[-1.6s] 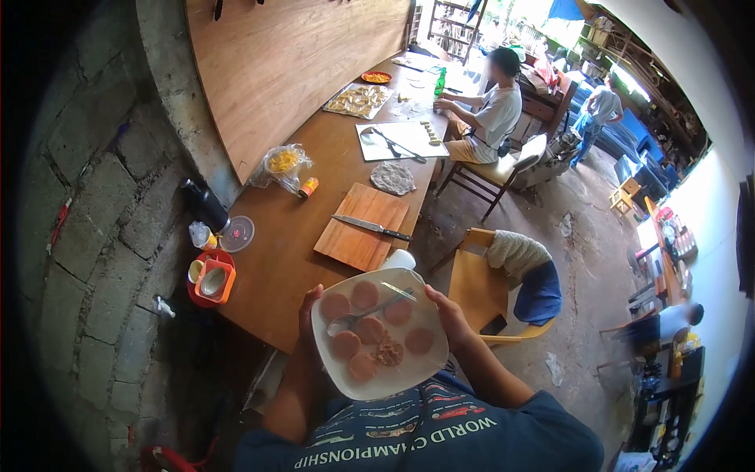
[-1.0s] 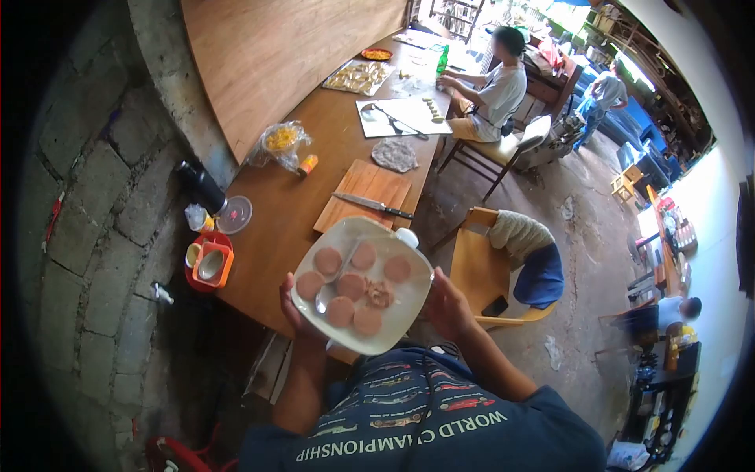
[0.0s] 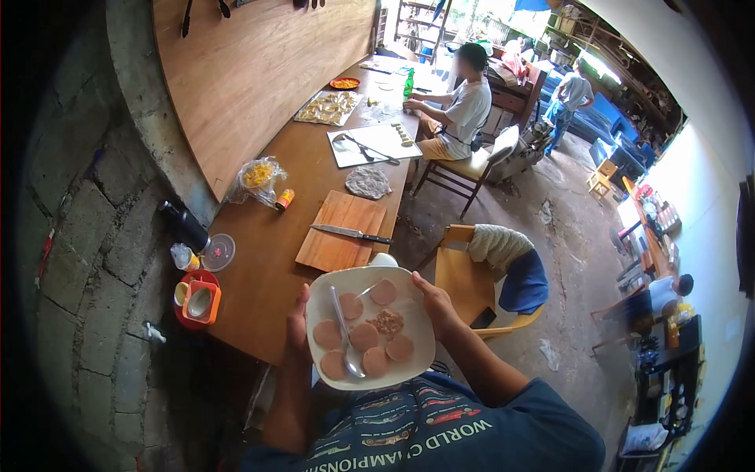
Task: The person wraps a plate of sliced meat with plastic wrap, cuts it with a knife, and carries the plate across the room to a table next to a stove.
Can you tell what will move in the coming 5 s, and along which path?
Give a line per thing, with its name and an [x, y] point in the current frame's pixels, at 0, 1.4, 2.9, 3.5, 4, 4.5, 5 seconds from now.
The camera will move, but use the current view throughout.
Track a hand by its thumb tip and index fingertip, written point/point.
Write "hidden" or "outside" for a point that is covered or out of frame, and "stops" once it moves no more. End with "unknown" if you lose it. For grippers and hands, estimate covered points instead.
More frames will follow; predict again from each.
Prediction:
white square plate of sliced meat with spoon: [369, 328] [362, 311] [341, 283] [350, 276] [350, 275] [335, 286] [320, 322]
left hand: [301, 286]/[339, 283] [292, 309]/[326, 291] [295, 325]/[312, 305] [317, 319]/[336, 304] [327, 327]/[338, 318] [328, 340]/[330, 327] [319, 371]/[324, 361]
right hand: [419, 271]/[400, 279] [423, 290]/[395, 293] [410, 293]/[383, 297] [408, 296]/[388, 292] [398, 309]/[381, 306] [390, 318]/[371, 323] [372, 308]/[352, 327]

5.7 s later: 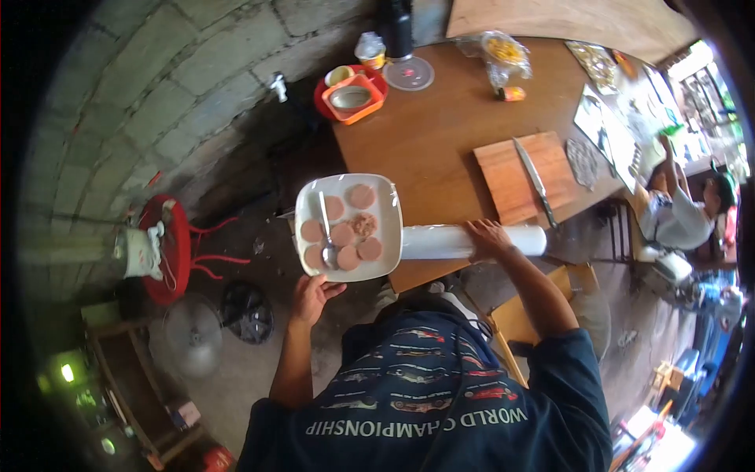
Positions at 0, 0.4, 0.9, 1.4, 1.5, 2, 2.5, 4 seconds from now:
white square plate of sliced meat with spoon: [348, 228] [359, 214] [405, 236] [362, 405] [355, 429] outside outside outside
roll of plastic wrap: [466, 242] [492, 304] [396, 373] [273, 391] [263, 404] [275, 442] outside outside
left hand: [320, 275]/[330, 270] [325, 252]/[336, 246] [360, 228]/[372, 229] [321, 373]/[327, 376] [337, 404]/[340, 406] outside outside outside
right hand: [473, 262]/[467, 226] [501, 331]/[519, 303] [358, 383]/[379, 394] [256, 376]/[256, 378] [251, 391]/[251, 390] [268, 429]/[266, 424] outside outside

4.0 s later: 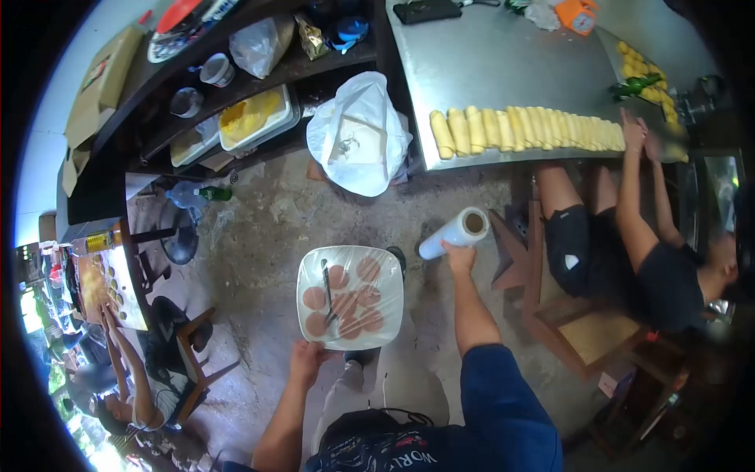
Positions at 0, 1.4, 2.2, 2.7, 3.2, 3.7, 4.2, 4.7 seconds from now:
white square plate of sliced meat with spoon: [349, 297] [325, 272] [224, 244] [148, 272] [139, 294] [229, 432] outside outside
roll of plastic wrap: [453, 234] [435, 200] stops
left hand: [320, 346]/[329, 338] [300, 323]/[312, 315] [183, 300]/[208, 290] [108, 243]/[133, 239] [99, 260]/[120, 257] [151, 363]/[204, 397] outside outside
right hand: [442, 242]/[459, 235] [442, 210]/[449, 203] [287, 240]/[283, 230] [177, 289]/[195, 266] [176, 315]/[186, 287] outside/[294, 442] outside outside

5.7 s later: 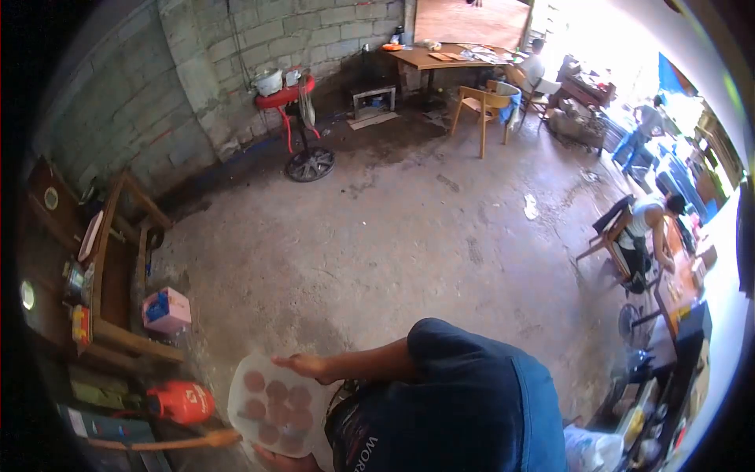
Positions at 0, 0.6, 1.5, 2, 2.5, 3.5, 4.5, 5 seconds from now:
white square plate of sliced meat with spoon: [278, 405] [171, 434] [139, 465] outside [144, 463] outside outside outside
left hand: [274, 428]/[264, 411] outside unknown
right hand: [274, 358]/[273, 375] [173, 418]/[177, 413] [127, 454]/[133, 454] [126, 468]/[131, 467] [133, 451]/[140, 455] [139, 467]/[144, 467] outside outside

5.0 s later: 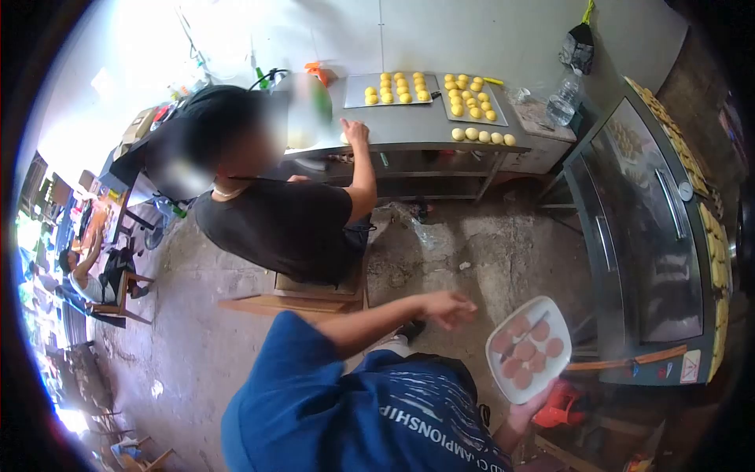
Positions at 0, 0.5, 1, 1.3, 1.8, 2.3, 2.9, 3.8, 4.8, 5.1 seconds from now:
white square plate of sliced meat with spoon: [528, 349] [348, 415] [263, 460] outside outside outside outside hidden hidden hidden
left hand: [473, 307]/[474, 310] [297, 429]/[321, 419] [221, 460]/[243, 457] outside outside outside unknown
right hand: [559, 379]/[550, 359] [402, 410]/[394, 401] [303, 467]/[299, 454] outside outside outside outside unknown

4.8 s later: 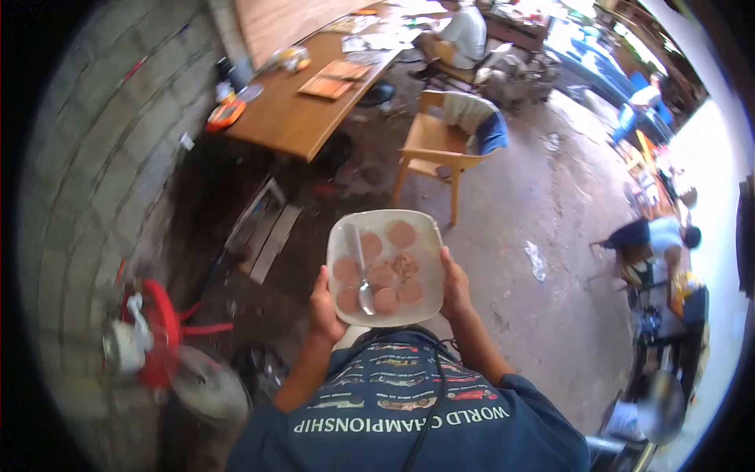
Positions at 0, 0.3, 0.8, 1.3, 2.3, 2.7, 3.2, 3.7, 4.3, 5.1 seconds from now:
white square plate of sliced meat with spoon: [386, 268] [399, 212] [491, 292] outside hidden hidden hidden hidden hidden hidden
left hand: [321, 267]/[351, 258] [342, 189]/[369, 192] [464, 239]/[482, 259] [505, 463]/outside unknown
right hand: [445, 250]/[422, 250] [458, 220]/[439, 211] [533, 330]/[523, 309] outside unknown

